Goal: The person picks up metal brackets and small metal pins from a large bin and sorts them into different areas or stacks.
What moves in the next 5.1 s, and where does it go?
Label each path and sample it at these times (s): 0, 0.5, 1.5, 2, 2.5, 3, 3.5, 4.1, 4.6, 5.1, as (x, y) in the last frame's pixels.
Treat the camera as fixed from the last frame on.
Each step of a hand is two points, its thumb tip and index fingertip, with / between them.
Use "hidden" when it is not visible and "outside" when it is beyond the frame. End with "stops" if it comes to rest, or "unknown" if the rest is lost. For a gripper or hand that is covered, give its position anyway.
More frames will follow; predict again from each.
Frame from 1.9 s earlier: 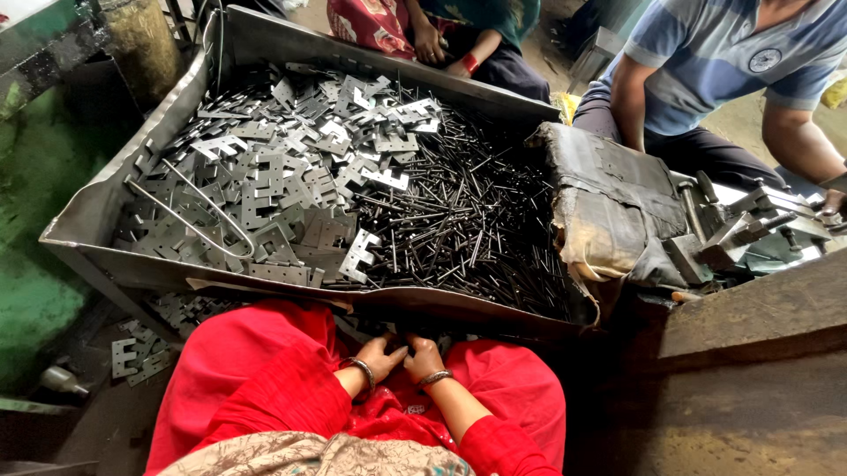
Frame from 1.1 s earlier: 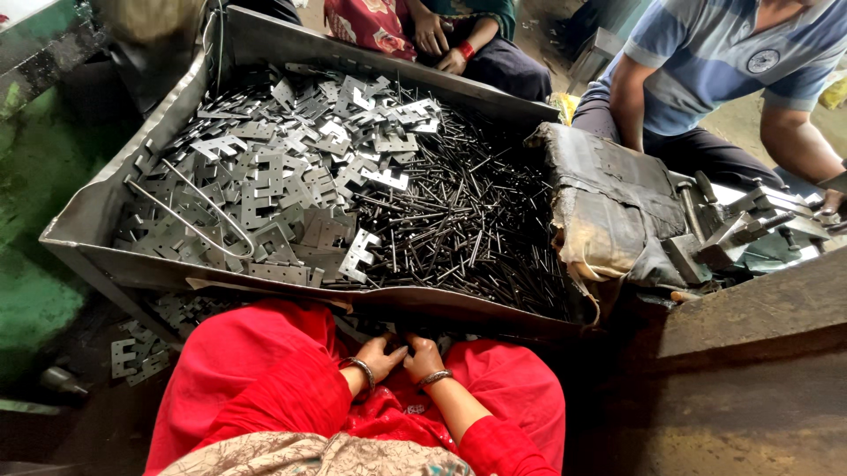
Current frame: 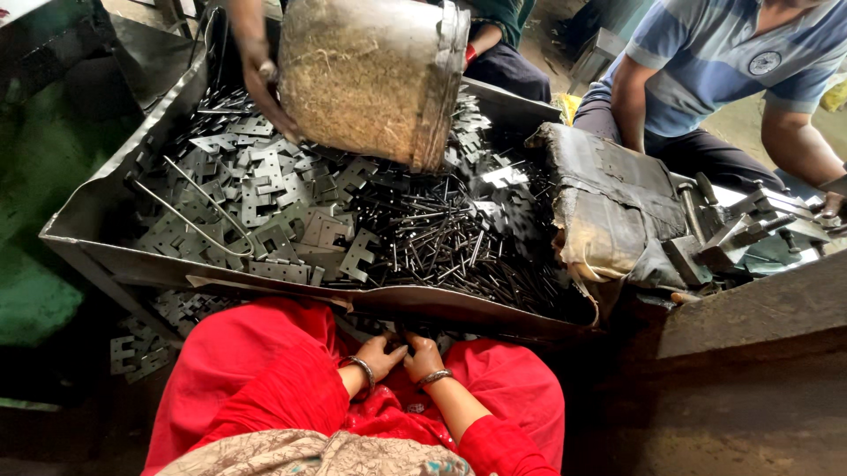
U-shaped metal wire tool: (201, 213) (201, 213) (201, 213) (201, 213) (201, 213) (201, 213) (194, 205) (193, 207) (206, 206) (295, 196)
left hand: (405, 348)/(401, 341) (405, 348)/(400, 339) (406, 348)/(401, 339) (408, 350)/(404, 341) (413, 352)/(408, 343) (332, 250)/(326, 250) (265, 237)/(254, 222) (270, 245)/(234, 217) (273, 215)/(238, 216) (334, 202)/(327, 202)

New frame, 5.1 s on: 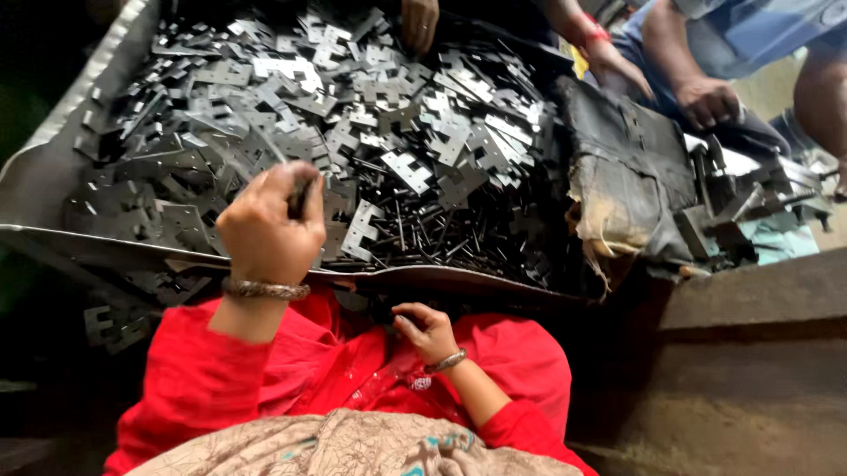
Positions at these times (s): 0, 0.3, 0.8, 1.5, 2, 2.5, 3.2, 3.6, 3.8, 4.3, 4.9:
U-shaped metal wire tool: (265, 165) (367, 212) (440, 255) (417, 182) (464, 89) (468, 82) (487, 142) (496, 203) (493, 229) (517, 212) (266, 124)
thin metal hinge pin: hidden hidden hidden hidden hidden hidden hidden hidden hidden (370, 199) (379, 217)
left hand: (313, 170)/(305, 169) (404, 247)/(402, 242) (460, 364)/(478, 347) (399, 250)/(381, 219) (397, 250)/(380, 215) (394, 248)/(375, 213) (390, 246)/(367, 211) (389, 244)/(366, 210) (383, 236)/(366, 213) (365, 231)/(369, 204) (360, 235)/(370, 216)
right hand: (397, 319)/(392, 310) (411, 299)/(399, 293) (433, 277)/(422, 246) (428, 210)/(415, 188) (472, 125)/(492, 79) (488, 124)/(492, 74) (499, 184)/(508, 132) (510, 252)/(521, 198) (517, 293)/(525, 233) (518, 275)/(535, 229) (361, 165)/(382, 125)

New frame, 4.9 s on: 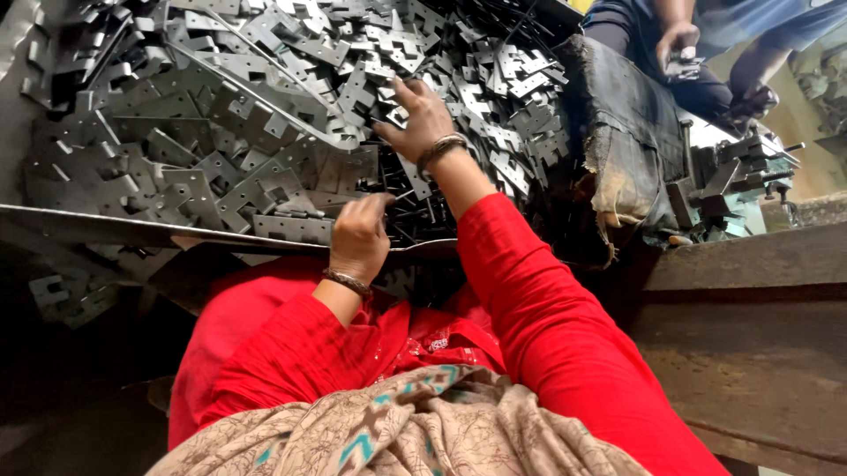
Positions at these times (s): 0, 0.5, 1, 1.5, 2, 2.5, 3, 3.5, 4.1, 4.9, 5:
notched steel hinge leaf: hidden (423, 139) (527, 216) (529, 230) (523, 193) (465, 171) (681, 152) (663, 179) (663, 179) hidden hidden
notched steel hinge leaf: hidden hidden hidden (435, 164) (392, 166) (452, 170) (682, 151) (654, 177) (654, 177) hidden hidden
thin metal hinge pin: (398, 197) (372, 185) (398, 206) (425, 154) (401, 165) hidden hidden hidden hidden hidden hidden
notched steel hinge leaf: hidden hidden hidden hidden hidden hidden hidden (538, 172) (583, 169) (545, 226) (546, 226)
thin metal hinge pin: hidden hidden hidden hidden hidden hidden hidden (411, 182) (411, 151) (424, 169) (429, 172)
left hand: (376, 216)/(389, 196) (372, 196)/(361, 169) (383, 197)/(381, 190) (418, 171)/(418, 150) (377, 126)/(391, 130) (448, 175)/(442, 169) (298, 163)/(285, 141) (397, 180)/(393, 171) (402, 153)/(396, 150) (420, 191)/(423, 191) (429, 188)/(432, 185)
right hand: (372, 130)/(396, 80) (419, 147)/(429, 111) (536, 185)/(506, 173) (521, 222)/(521, 208) (517, 203)/(522, 178) (458, 203)/(456, 162) (660, 180)/(688, 151) (485, 192)/(498, 158) (574, 160)/(563, 154) (530, 219)/(529, 210) (532, 223)/(531, 213)

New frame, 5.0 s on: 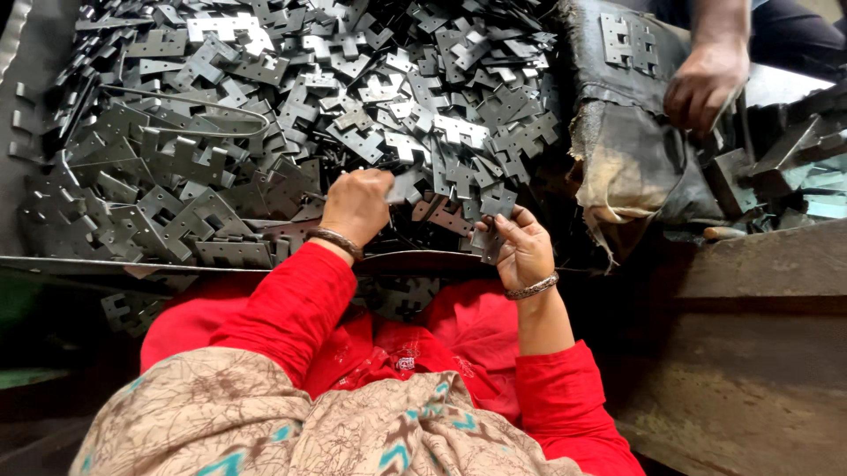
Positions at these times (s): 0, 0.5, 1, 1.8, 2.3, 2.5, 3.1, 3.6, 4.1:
notched steel hinge leaf: (492, 225) (428, 172) (605, 73) (664, 142) hidden hidden hidden hidden hidden
notched steel hinge leaf: (402, 185) (380, 194) (587, 79) (650, 143) hidden hidden hidden hidden hidden
thin metal hinge pin: (381, 172) (393, 190) hidden hidden hidden hidden hidden hidden hidden
notched steel hinge leaf: hidden hidden hidden (326, 164) (365, 192) (368, 190) (311, 209) (343, 230) (499, 139)
notched steel hinge leaf: hidden hidden hidden hidden (448, 127) (457, 118) (480, 192) (366, 190) (512, 139)
thin metal hinge pin: hidden hidden hidden hidden hidden hidden (331, 186) (373, 216) hidden
left hand: (384, 189)/(388, 186) (358, 158)/(389, 157) (371, 195)/(366, 144) (319, 178)/(315, 148) (380, 194)/(353, 192) (371, 206)/(353, 195) (333, 199)/(340, 195) (367, 197)/(384, 181) (261, 153)/(210, 138)
right hand: (503, 218)/(502, 207) (430, 208)/(436, 168) (594, 95)/(590, 92) (466, 169)/(473, 137) (433, 145)/(437, 105) (434, 152)/(453, 108) (492, 189)/(484, 175) (404, 194)/(397, 150) (523, 160)/(510, 131)

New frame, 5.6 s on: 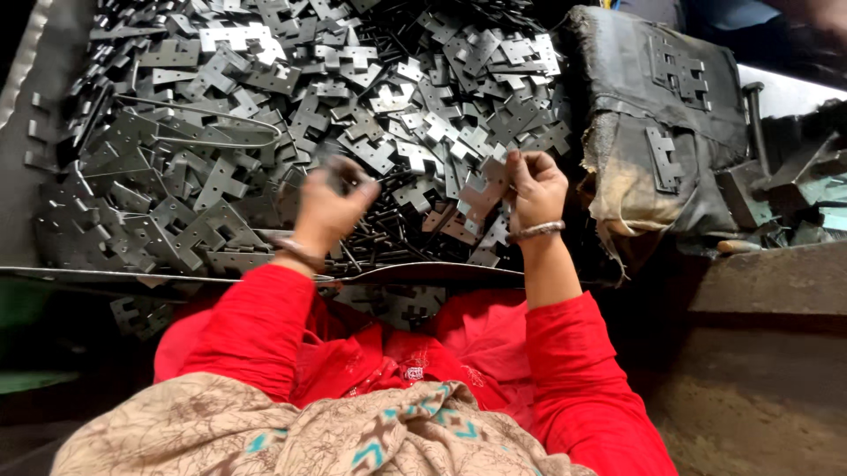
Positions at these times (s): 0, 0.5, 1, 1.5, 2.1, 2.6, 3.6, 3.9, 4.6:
notched steel hinge leaf: (487, 188) (518, 206) (409, 206) (703, 116) (674, 157) stops
notched steel hinge leaf: (331, 165) (337, 175) (397, 211) (703, 115) (662, 158) stops
notched steel hinge leaf: hidden hidden hidden hidden hidden (471, 202) (455, 223) (475, 211) (462, 201)
notched steel hinge leaf: hidden hidden hidden hidden hidden hidden (370, 160) (279, 175) (439, 205)
thin metal hinge pin: hidden hidden hidden hidden (342, 178) (357, 179) (387, 165) (306, 168) hidden
left hand: (373, 183)/(361, 177) (371, 179)/(371, 178) (371, 188)/(412, 186) (322, 171)/(287, 149) (337, 185)/(325, 179) (369, 184)/(353, 183) (369, 153)/(363, 154) (248, 138)/(281, 138) (450, 239)/(443, 202)
right hand: (516, 151)/(515, 159) (537, 179)/(530, 175) (412, 221)/(407, 173) (681, 156)/(708, 122) (616, 150)/(623, 133) (473, 225)/(465, 181) (490, 230)/(481, 211) (495, 209)/(496, 201) (483, 221)/(486, 193)

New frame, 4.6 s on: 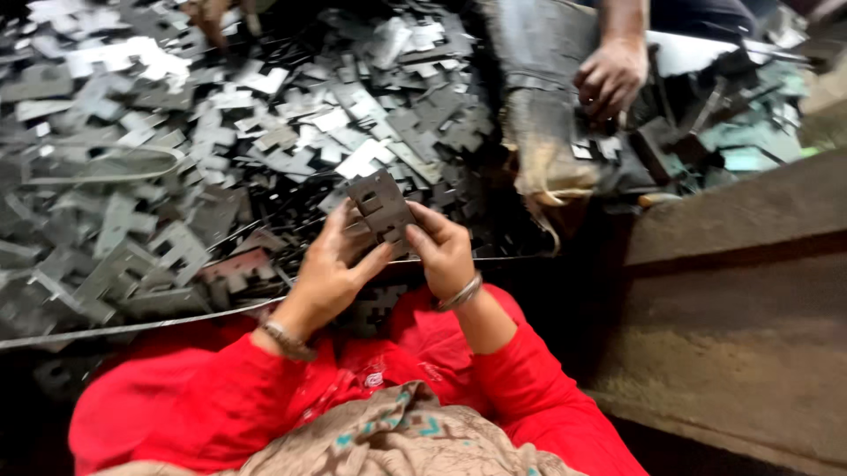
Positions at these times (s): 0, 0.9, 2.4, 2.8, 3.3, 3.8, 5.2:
notched steel hinge leaf: (389, 209) (596, 127) (596, 127) (596, 127) (596, 127) hidden hidden
notched steel hinge leaf: (369, 216) (585, 128) (585, 128) (585, 128) (585, 128) hidden hidden
notched steel hinge leaf: hidden (254, 211) (234, 235) (306, 254) (563, 125) (619, 111) (605, 136)
notched steel hinge leaf: hidden (396, 224) (399, 217) (321, 261) (578, 124) (627, 112) (617, 134)
left hand: (378, 251)/(366, 215) (229, 178)/(243, 178) (237, 204)/(241, 195) (300, 217)/(337, 218) (252, 252)/(227, 211) (233, 197)/(234, 193) (218, 187)/(228, 175)
right hand: (412, 227)/(410, 198) (406, 244)/(414, 213) (425, 242)/(409, 224) (355, 274)/(344, 241) (571, 142)/(582, 113) (615, 118)/(626, 110) (438, 178)/(425, 169)

